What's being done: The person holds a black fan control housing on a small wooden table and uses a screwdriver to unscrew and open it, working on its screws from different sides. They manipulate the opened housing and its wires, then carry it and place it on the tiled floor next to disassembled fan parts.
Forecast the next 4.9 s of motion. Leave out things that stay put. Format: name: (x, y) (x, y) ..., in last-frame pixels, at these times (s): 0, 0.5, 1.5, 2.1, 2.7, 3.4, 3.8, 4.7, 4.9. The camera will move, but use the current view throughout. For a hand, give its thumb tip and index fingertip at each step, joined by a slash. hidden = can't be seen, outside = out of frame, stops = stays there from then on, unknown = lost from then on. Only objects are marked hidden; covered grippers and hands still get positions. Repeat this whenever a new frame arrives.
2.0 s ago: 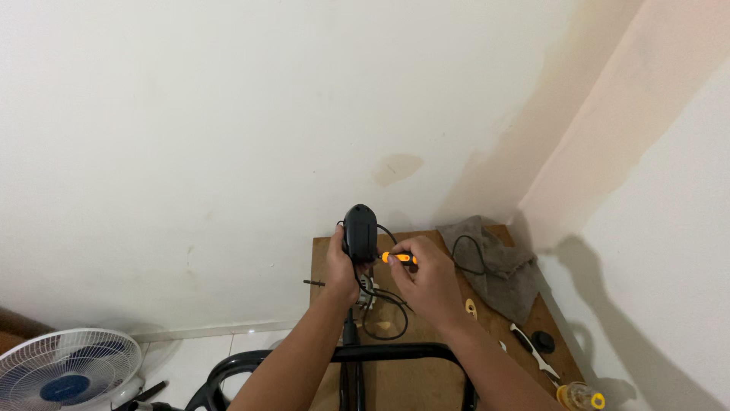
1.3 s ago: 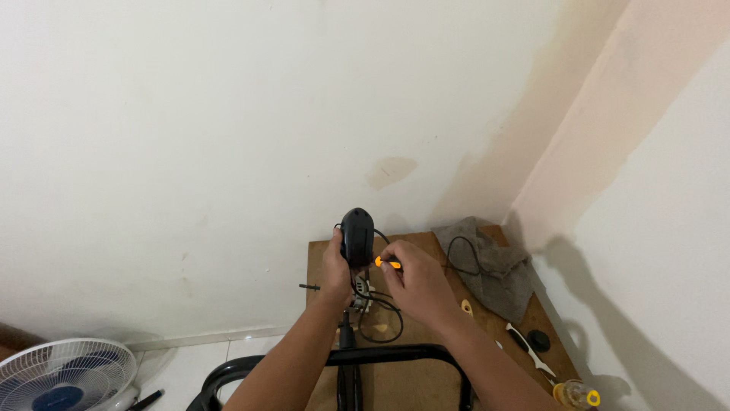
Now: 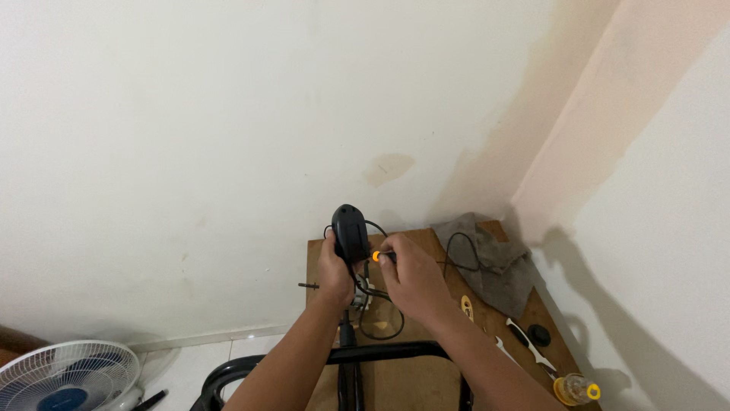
black fan control housing: (350, 234) (350, 234) (353, 235) (356, 235) (355, 235) (355, 236) (355, 235) (367, 232) (416, 249)
orange and black screwdriver: (382, 257) (382, 252) (390, 254) (393, 253) (391, 254) (392, 258) (392, 258) (416, 265) (421, 265)
left hand: (328, 231)/(357, 232) (329, 233)/(351, 234) (334, 231)/(360, 235) (337, 232)/(361, 234) (335, 232)/(360, 235) (336, 233)/(359, 235) (337, 232)/(361, 236) (359, 232)/(358, 218) (412, 269)/(406, 233)
right hand: (382, 257)/(387, 249) (384, 253)/(388, 238) (394, 251)/(399, 247) (397, 254)/(400, 244) (394, 258)/(395, 241) (396, 256)/(399, 249) (396, 261)/(399, 250) (414, 250)/(405, 259) (412, 240)/(391, 244)

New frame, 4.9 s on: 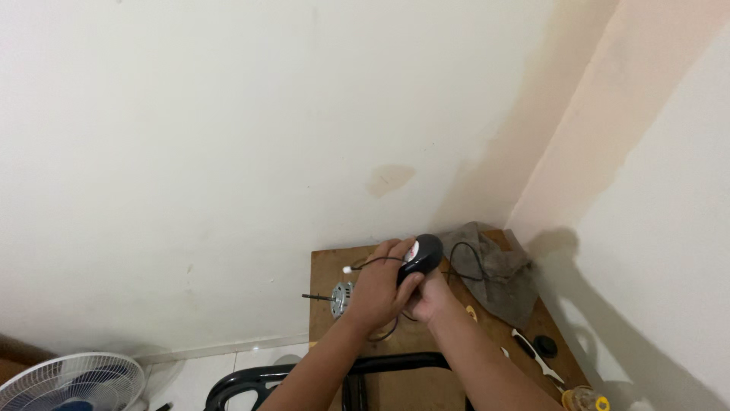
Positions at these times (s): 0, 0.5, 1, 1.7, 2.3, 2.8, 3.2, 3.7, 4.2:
black fan control housing: (420, 259) (395, 257) (399, 284) (406, 279) (405, 282) (411, 285) stops
orange and black screwdriver: (425, 275) (438, 275) (503, 319) (506, 314) (460, 265) (455, 273) (451, 272) (453, 265) (457, 264)
left hand: (416, 278)/(410, 243) (387, 257)/(386, 245) (399, 271)/(394, 269) (410, 271)/(400, 274) (399, 268)/(401, 273) (412, 270)/(401, 276) (417, 272)/(402, 276) (414, 270)/(409, 278) (411, 266)/(411, 274)
right hand: (415, 249)/(395, 254) (428, 257)/(416, 269) (483, 312)/(481, 322) (491, 308)/(478, 311) (463, 275)/(460, 258) (456, 277)/(451, 267) (450, 274)/(455, 273) (452, 271)/(457, 258) (455, 267)/(462, 252)

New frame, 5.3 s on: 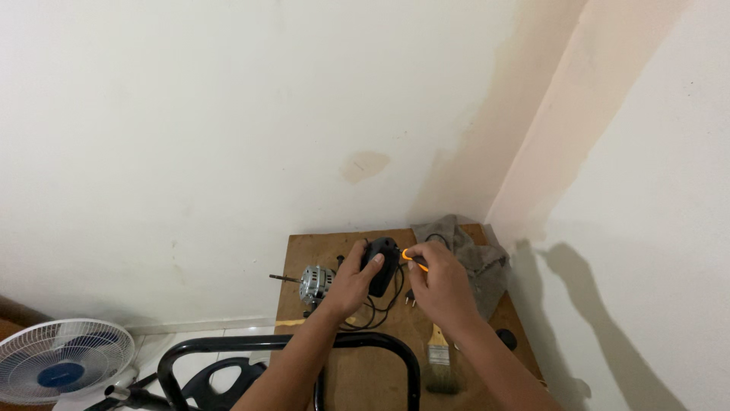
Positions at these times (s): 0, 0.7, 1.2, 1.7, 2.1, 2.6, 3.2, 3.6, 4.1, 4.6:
black fan control housing: (381, 265) (380, 260) (385, 263) (385, 263) (389, 262) (394, 266) (395, 268) (393, 268) (393, 271) (394, 273)
orange and black screwdriver: (412, 259) (413, 262) (419, 265) (421, 266) (422, 262) (425, 269) stops
left hand: (381, 255)/(377, 244) (386, 276)/(378, 236) (391, 279)/(383, 236) (391, 279)/(380, 237) (392, 280)/(382, 236) (397, 284)/(390, 242) stops
right hand: (411, 261)/(412, 253) (417, 265)/(415, 254) (420, 272)/(417, 254) (431, 261)/(427, 273) (424, 264)/(413, 256) (422, 265)/(419, 275) (423, 265)/(415, 268) stops

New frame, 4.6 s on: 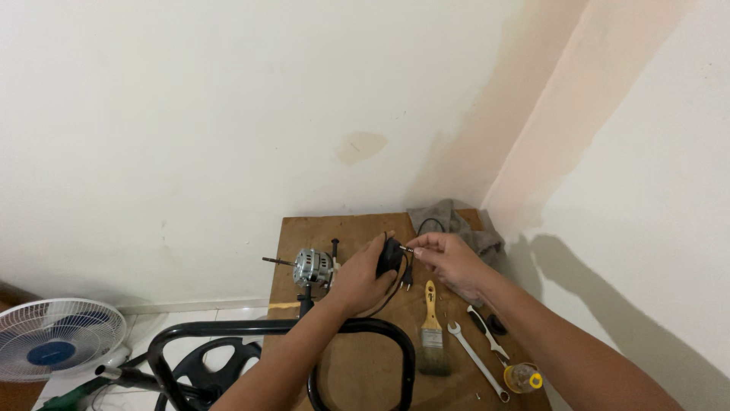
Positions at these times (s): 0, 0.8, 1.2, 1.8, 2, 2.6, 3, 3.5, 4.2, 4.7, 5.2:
orange and black screwdriver: (417, 253) (420, 264) (416, 257) (419, 259) (423, 267) (423, 262) (411, 256) (419, 268) (420, 258) (443, 232) (436, 243)
left hand: (392, 274)/(386, 230) (389, 279)/(388, 237) (390, 278)/(388, 233) (391, 278)/(386, 233) (394, 280)/(392, 235) (392, 278)/(383, 236) (389, 279)/(384, 239) (392, 280)/(386, 237) (389, 280)/(386, 237) (366, 248)/(366, 233) (381, 245)/(376, 227)
right hand: (415, 252)/(408, 251) (418, 258)/(407, 256) (417, 258)/(406, 251) (410, 262)/(403, 250) (420, 258)/(412, 260) (421, 254)/(407, 253) (410, 252)/(407, 256) (414, 259)/(405, 257) (416, 261)/(409, 253) (451, 234)/(461, 226) (440, 245)/(450, 235)

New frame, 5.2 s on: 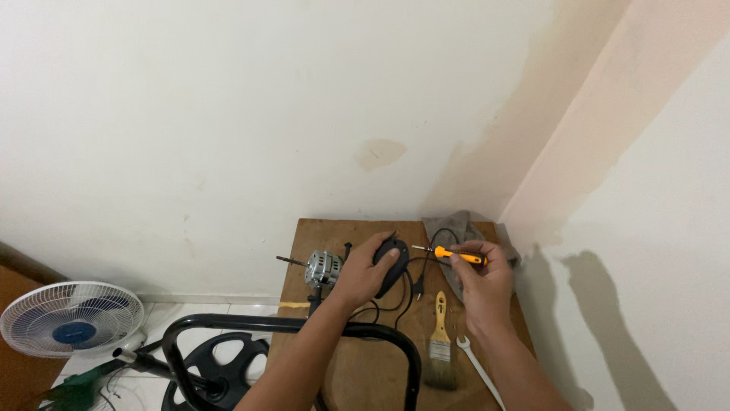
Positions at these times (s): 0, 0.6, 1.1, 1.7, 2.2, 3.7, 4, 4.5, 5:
orange and black screwdriver: (449, 253) (428, 252) (428, 253) (417, 256) (415, 255) (408, 252) (410, 246) (408, 247) (403, 244)
right hand: (454, 256)/(464, 247) (426, 253)/(431, 237) (418, 254)/(427, 246) (416, 248)/(426, 255) (414, 254)/(416, 252) (408, 248)/(415, 252) (408, 246)/(409, 237) (407, 245)/(412, 234) (402, 242)/(411, 227)

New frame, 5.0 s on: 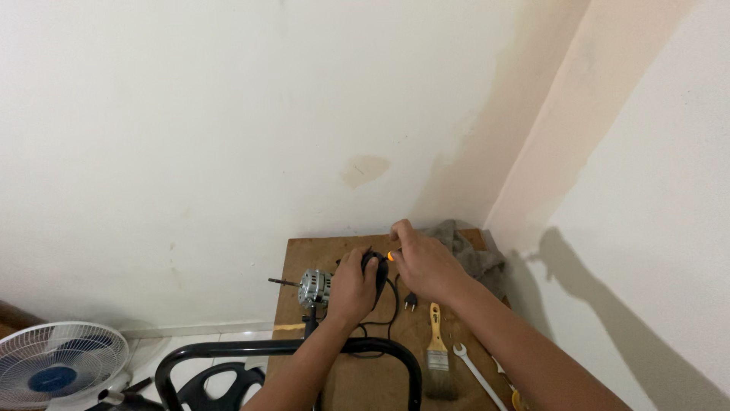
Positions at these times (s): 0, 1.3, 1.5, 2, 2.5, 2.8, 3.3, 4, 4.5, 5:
right hand: (393, 253)/(400, 238) (401, 248)/(405, 240) (401, 249)/(405, 242) (399, 259)/(401, 251) (396, 265)/(402, 257) (392, 266)/(397, 260) (397, 258)/(399, 259) (391, 250)/(397, 236) (394, 254)/(398, 232) (397, 261)/(394, 249)

